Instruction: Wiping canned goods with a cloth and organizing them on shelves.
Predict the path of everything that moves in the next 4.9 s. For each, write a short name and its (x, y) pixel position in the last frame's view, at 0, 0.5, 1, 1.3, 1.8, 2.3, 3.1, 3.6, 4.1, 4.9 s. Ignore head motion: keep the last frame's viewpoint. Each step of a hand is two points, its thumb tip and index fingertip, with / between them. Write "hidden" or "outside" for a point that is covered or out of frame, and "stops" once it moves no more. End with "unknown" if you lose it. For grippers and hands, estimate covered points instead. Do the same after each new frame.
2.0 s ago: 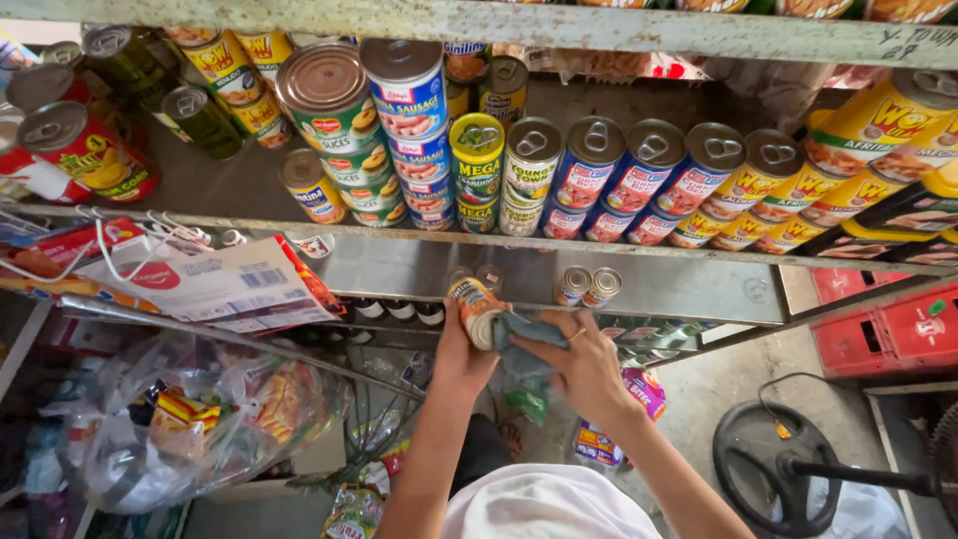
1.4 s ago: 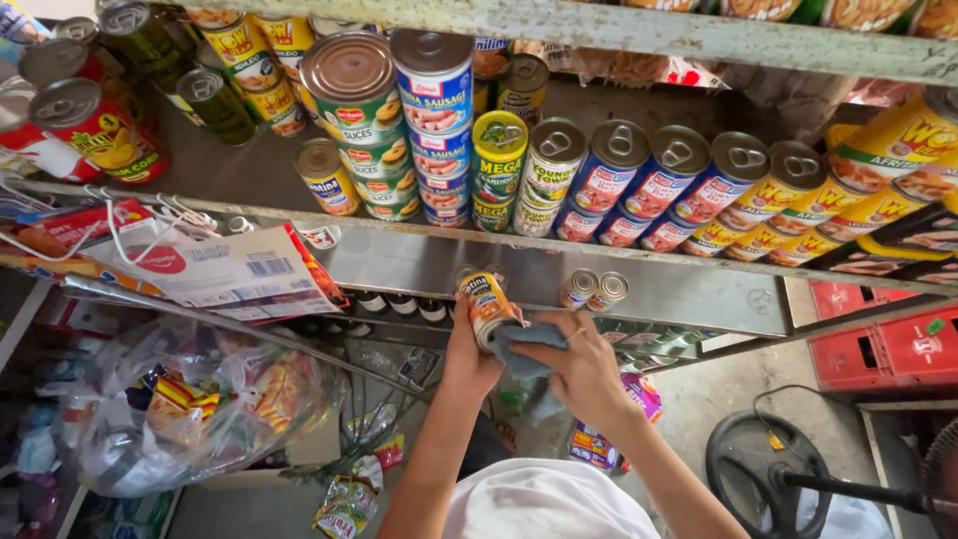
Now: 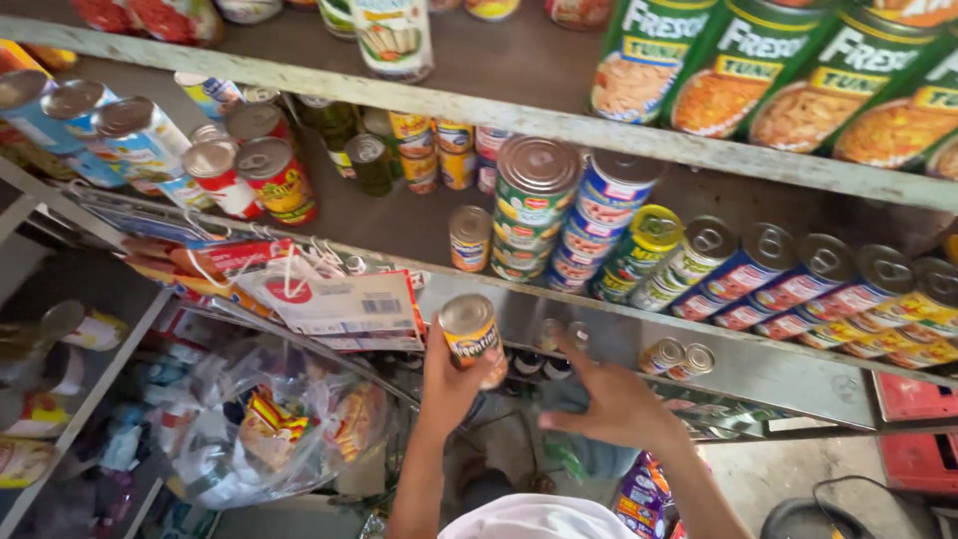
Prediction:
blue-gray cloth: (587, 431) (477, 381) (475, 357) (466, 337) (465, 340) (466, 343) (599, 354) (678, 392) (692, 385) (742, 398)
small yellow Argentina can: (472, 338) (465, 265) (460, 199) (456, 193) (457, 189) (458, 191) (480, 188) stops
small yellow Argentina can: (662, 356) (662, 356) (662, 356) (662, 356) (662, 356) (662, 356) (662, 356) (662, 356) (667, 365) (696, 396)
left hand: (495, 352)/(465, 311) (480, 312)/(447, 257) (473, 240)/(444, 190) (469, 235)/(443, 184) (464, 241)/(440, 192) (464, 241)/(441, 194) (579, 353)/(577, 334) (645, 380)/(645, 372) (667, 370)/(672, 338) (719, 420)/(717, 370)
right hand: (547, 423)/(560, 332) (476, 329)/(484, 294) (462, 315)/(483, 246) (458, 309)/(487, 239) (454, 302)/(483, 231) (454, 307)/(486, 236) (590, 342)/(612, 326) (673, 395)/(692, 364) (682, 401)/(688, 364) (761, 427)/(740, 394)

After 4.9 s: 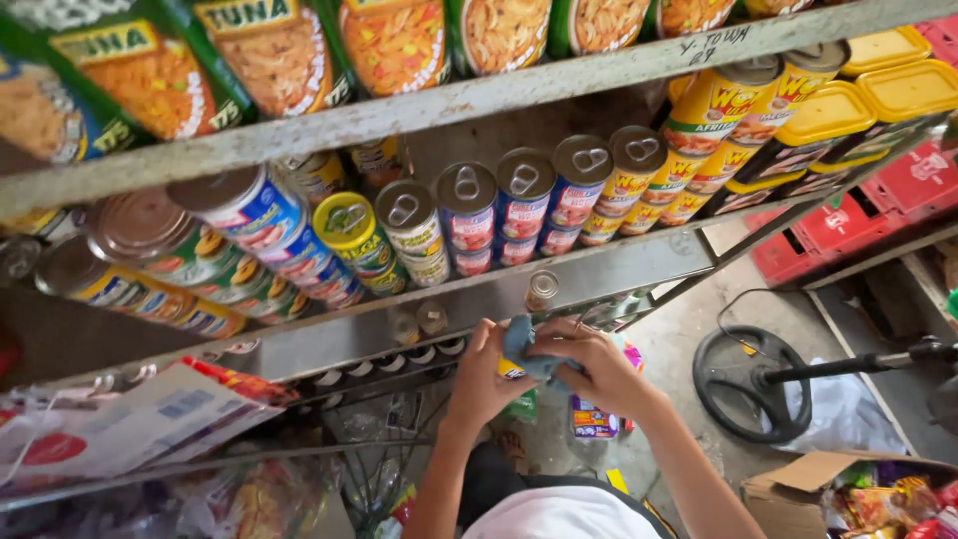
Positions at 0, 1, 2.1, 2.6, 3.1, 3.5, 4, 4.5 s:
blue-gray cloth: (536, 353) (516, 401) (520, 423) (459, 388) (459, 396) (446, 405) (434, 425) (448, 436)
small yellow Argentina can: (512, 359) (491, 390) (483, 396) (463, 399) (435, 376) (434, 357) (405, 366) (416, 371)
left hand: (536, 375)/(517, 328) (513, 412)/(490, 373) (504, 415)/(473, 362) (415, 368)/(450, 348) (377, 370)/(424, 337) (391, 356)/(433, 339) (354, 366)/(405, 353) (367, 365)/(423, 346)
right hand: (561, 372)/(531, 350) (540, 418)/(493, 376) (527, 399)/(517, 372) (456, 421)/(434, 356) (462, 383)/(429, 349) (473, 425)/(432, 398) (455, 442)/(412, 423) (469, 440)/(420, 402)

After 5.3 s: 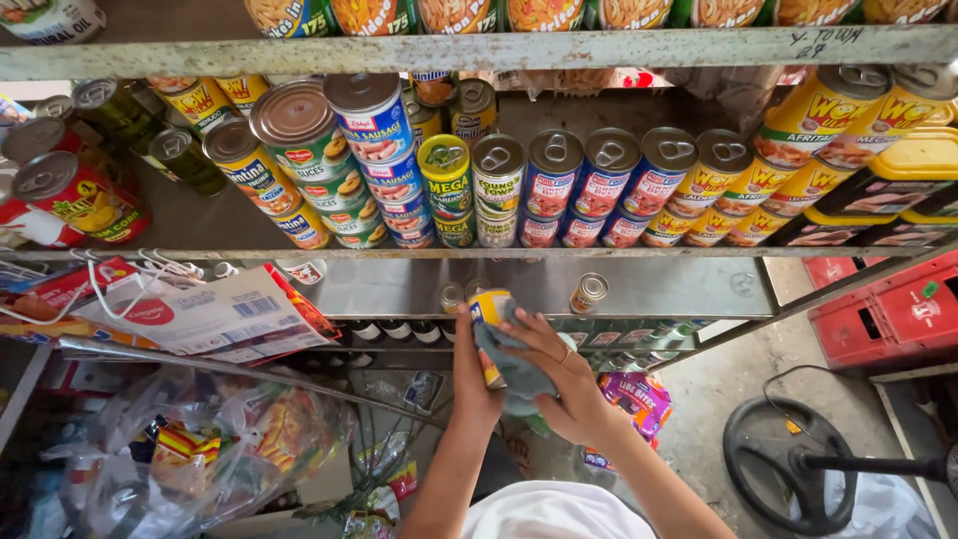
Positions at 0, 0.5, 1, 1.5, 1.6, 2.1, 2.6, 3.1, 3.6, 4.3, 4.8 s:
blue-gray cloth: (518, 367) (541, 355) (534, 337) (514, 351) (515, 358) (502, 350) (510, 355) (513, 383) (494, 348) (503, 343) (518, 332)
small yellow Argentina can: (491, 335) (514, 347) (507, 351) (489, 329) (486, 329) (480, 333) (483, 340) (464, 328) (498, 319) (494, 316) (508, 364)
left hand: (459, 313)/(503, 308) (488, 306)/(522, 303) (491, 321)/(510, 319) (464, 314)/(499, 313) (458, 313)/(490, 312) (457, 323)/(488, 319) (457, 331)/(486, 319) (434, 316)/(462, 306) (472, 335)/(502, 316) (464, 311)/(494, 302) (531, 393)/(522, 345)
right hand: (546, 391)/(507, 351) (551, 359)/(543, 306) (543, 342)/(538, 288) (526, 383)/(492, 361) (536, 386)/(497, 362) (520, 387)/(473, 363) (537, 370)/(491, 340) (552, 380)/(500, 355) (507, 387)/(468, 368) (530, 382)/(502, 330) (538, 331)/(510, 310)

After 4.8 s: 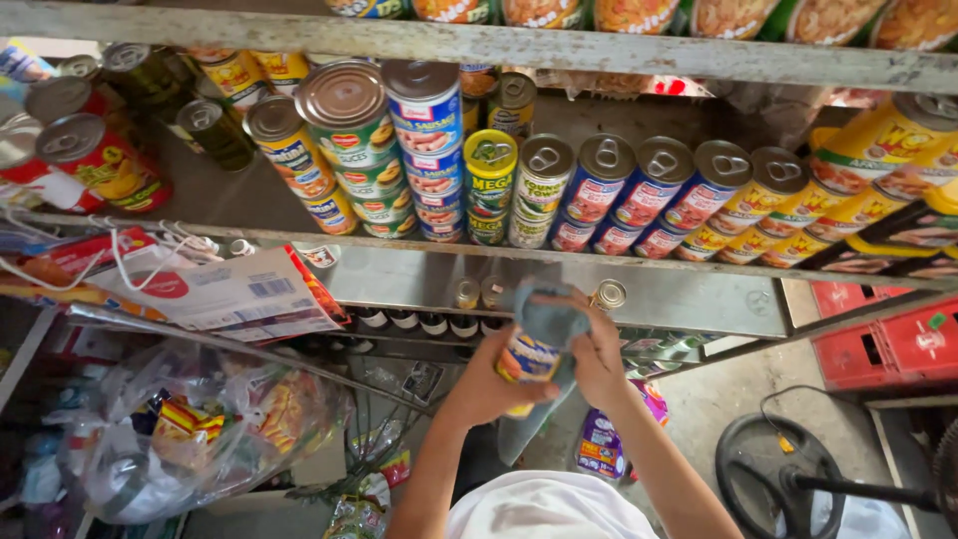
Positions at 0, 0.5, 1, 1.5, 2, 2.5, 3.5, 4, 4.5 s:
blue-gray cloth: (548, 332) (548, 328) (486, 328) (398, 299) (327, 357) (293, 342) (314, 331) (308, 326) (319, 326)
small yellow Argentina can: (530, 362) (526, 371) (469, 365) (363, 354) (252, 302) (211, 228) (272, 201) (263, 201) (271, 199)
left hand: (553, 393)/(544, 344) (551, 376)/(545, 344) (502, 382)/(491, 346) (365, 332)/(385, 328) (256, 308)/(270, 293) (253, 255)/(204, 205) (288, 241)/(266, 187) (290, 232)/(267, 180) (289, 232)/(256, 192)
right hand: (569, 333)/(541, 309) (559, 337)/(556, 327) (499, 339)/(480, 315) (407, 296)/(410, 272) (331, 345)/(302, 302) (281, 324)/(261, 245) (292, 304)/(314, 228) (292, 307)/(311, 231) (302, 299)/(328, 228)

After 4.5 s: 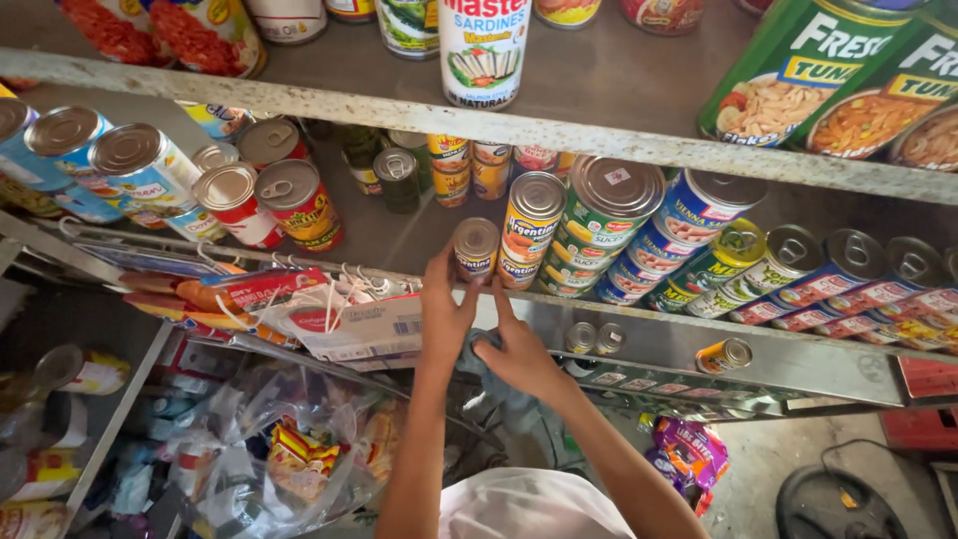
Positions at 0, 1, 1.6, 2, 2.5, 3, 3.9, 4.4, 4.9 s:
blue-gray cloth: (497, 374) (549, 382) (689, 417) (733, 428) (733, 404) (872, 460) (832, 483) (807, 465) (859, 483)
small yellow Argentina can: (723, 356) (723, 356) (723, 356) (723, 356) (732, 349) (728, 399) (754, 446) (783, 466) (798, 467)
left hand: (477, 279)/(454, 240) (491, 332)/(497, 333) (654, 366)/(661, 369) (708, 370)/(711, 371) (749, 345)/(743, 322) (756, 402)/(738, 376) (793, 480)/(756, 406) (822, 503)/(788, 424) (844, 507)/(813, 421)
right hand: (481, 346)/(506, 275) (538, 352)/(527, 329) (706, 367)/(695, 357) (752, 378)/(756, 366) (745, 348)/(726, 337) (895, 413)/(889, 394) (827, 475)/(803, 442) (810, 453)/(794, 421) (846, 475)/(834, 458)

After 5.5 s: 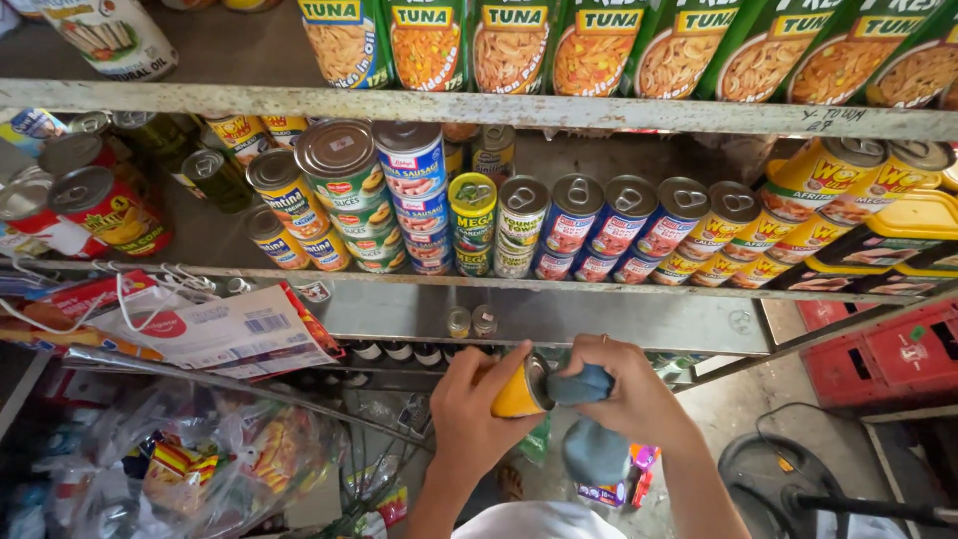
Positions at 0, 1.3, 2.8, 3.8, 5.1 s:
blue-gray cloth: (590, 419) (574, 375) (518, 364) (521, 408) (524, 410)
small yellow Argentina can: (521, 388) (471, 382) (491, 363) (486, 363) (477, 363)
left hand: (538, 411)/(524, 346) (440, 356)/(462, 348) (460, 355)/(495, 348) (458, 350)/(491, 342) (445, 353)/(479, 339)
right hand: (573, 404)/(572, 379) (572, 370)/(586, 329) (532, 402)/(491, 375) (544, 400)/(501, 377) (544, 412)/(499, 389)

